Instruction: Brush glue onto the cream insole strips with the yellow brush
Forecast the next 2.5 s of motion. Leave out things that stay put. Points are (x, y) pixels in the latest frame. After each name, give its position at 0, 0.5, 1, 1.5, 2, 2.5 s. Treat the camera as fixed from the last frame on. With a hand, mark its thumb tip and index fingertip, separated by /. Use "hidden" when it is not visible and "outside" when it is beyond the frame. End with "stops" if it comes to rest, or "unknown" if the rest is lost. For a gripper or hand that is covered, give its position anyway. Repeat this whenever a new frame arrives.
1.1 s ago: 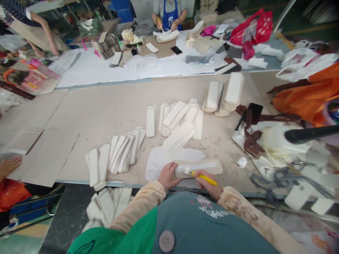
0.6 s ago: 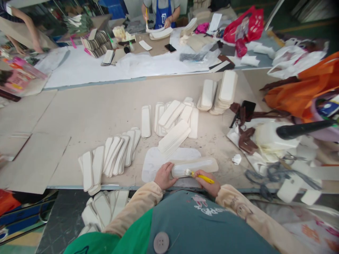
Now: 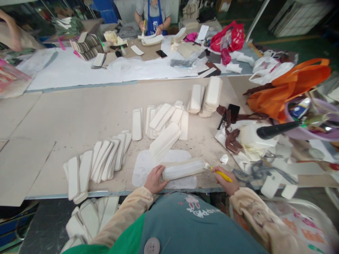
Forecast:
yellow glue brush: (219, 174) (195, 180) (200, 184) (212, 177) (214, 181) (230, 179)
left hand: (166, 181)/(165, 167) (167, 181)/(166, 167) (167, 184)/(166, 167) (156, 153)/(153, 147) (155, 147)/(152, 144) (156, 145)/(156, 145)
right hand: (215, 173)/(212, 173) (194, 181)/(191, 179) (195, 184)/(193, 183) (207, 177)/(205, 173) (209, 180)/(208, 176) (223, 176)/(223, 172)

